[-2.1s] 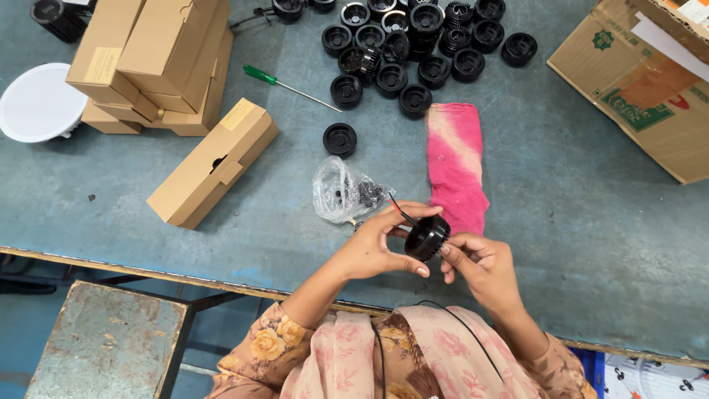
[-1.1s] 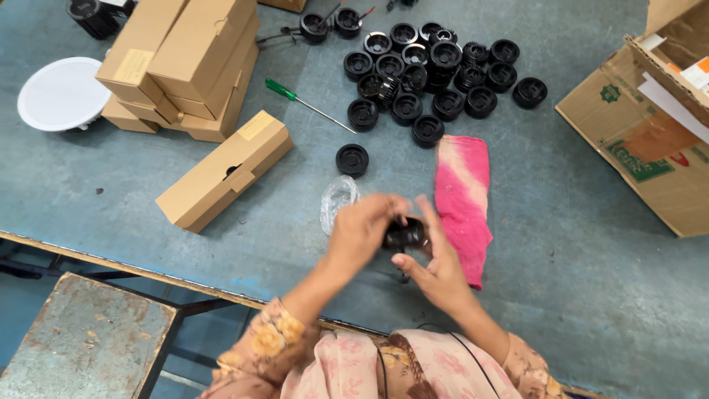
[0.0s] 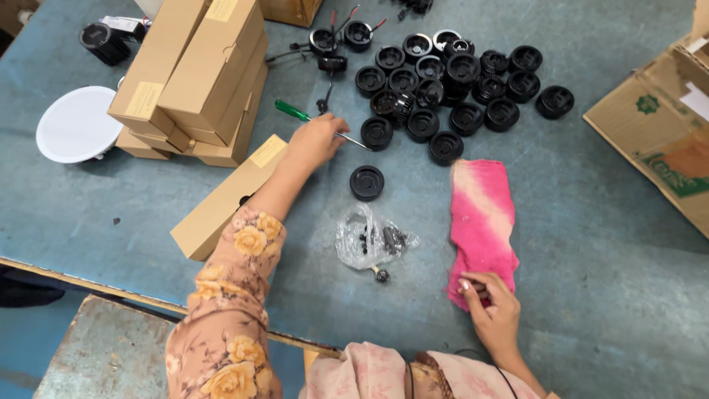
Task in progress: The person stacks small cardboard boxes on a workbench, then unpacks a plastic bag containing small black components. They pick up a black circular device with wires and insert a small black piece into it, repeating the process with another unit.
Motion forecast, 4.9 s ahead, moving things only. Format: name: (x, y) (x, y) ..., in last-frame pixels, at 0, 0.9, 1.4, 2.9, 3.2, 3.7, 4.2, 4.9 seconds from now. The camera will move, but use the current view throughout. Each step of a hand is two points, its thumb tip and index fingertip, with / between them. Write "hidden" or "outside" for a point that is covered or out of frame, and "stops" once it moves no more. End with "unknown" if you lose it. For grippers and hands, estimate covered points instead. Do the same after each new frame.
left hand: (342, 142)/(346, 130) (374, 200)/(375, 167) (356, 152)/(352, 135) (372, 227)/(384, 198) (346, 229)/(346, 194) (349, 40)/(382, 29) (360, 9)/(371, 15) (339, 73)/(350, 75)

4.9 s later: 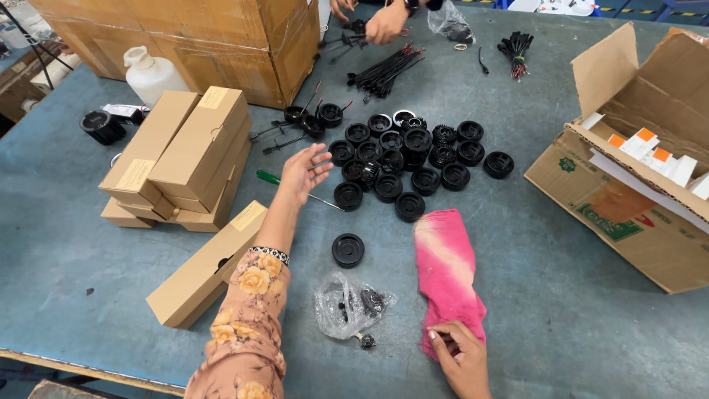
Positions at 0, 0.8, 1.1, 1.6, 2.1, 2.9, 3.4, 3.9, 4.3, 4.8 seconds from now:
black round finned housing: (294, 115) (294, 115) (294, 115) (294, 115) (294, 115) (293, 105) (291, 73) (303, 61) (317, 65) (431, 164)
black cable with connector: (269, 129) (269, 129) (269, 129) (269, 129) (269, 129) (269, 129) (292, 117) (332, 98) (338, 110) (423, 228)
small bunch of black cables: hidden hidden hidden (383, 149) (393, 245) stops
left hand: (312, 144)/(322, 145) (392, 150)/(364, 145) (367, 147)/(360, 144) (380, 148)/(370, 141) (395, 220)/(386, 215) (287, 116)/(284, 88) (294, 87)/(295, 84) (302, 83)/(313, 73) (313, 87)/(326, 79) (416, 188)/(427, 177)
right hand: (433, 334)/(431, 332) (434, 334)/(434, 331) (433, 334)/(432, 332) (433, 336)/(433, 331) (433, 333)/(433, 328) (440, 329)/(440, 324) (440, 327)/(443, 318) (444, 326)/(449, 313) (445, 321)/(453, 305) (420, 261)/(407, 243)

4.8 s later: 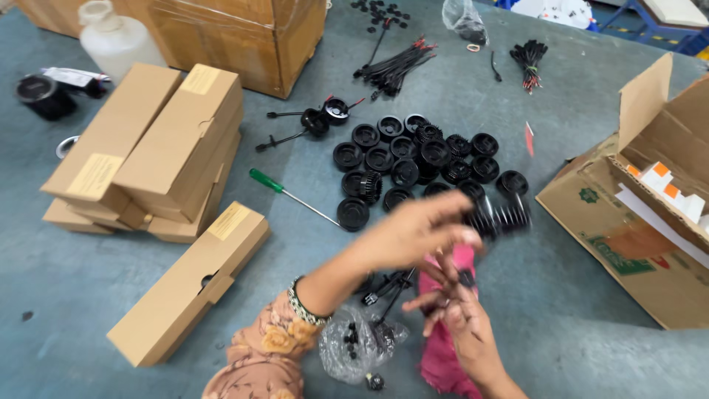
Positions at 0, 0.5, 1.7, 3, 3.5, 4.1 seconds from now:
black round finned housing: (498, 216) (468, 320) (453, 321) stops
black cable with connector: (465, 277) (477, 378) (463, 335) outside stops
clear plastic bag of small black parts: (357, 344) (357, 344) (357, 344) (357, 344) (369, 338) (362, 327)
left hand: (472, 238)/(480, 223) (445, 323)/(448, 304) (360, 338)/(360, 328) (419, 396)/(430, 382) (369, 344)/(375, 336) (355, 336)/(347, 330)
right hand: (454, 309)/(434, 281) outside/(453, 396) (454, 334)/(461, 325) outside outside outside

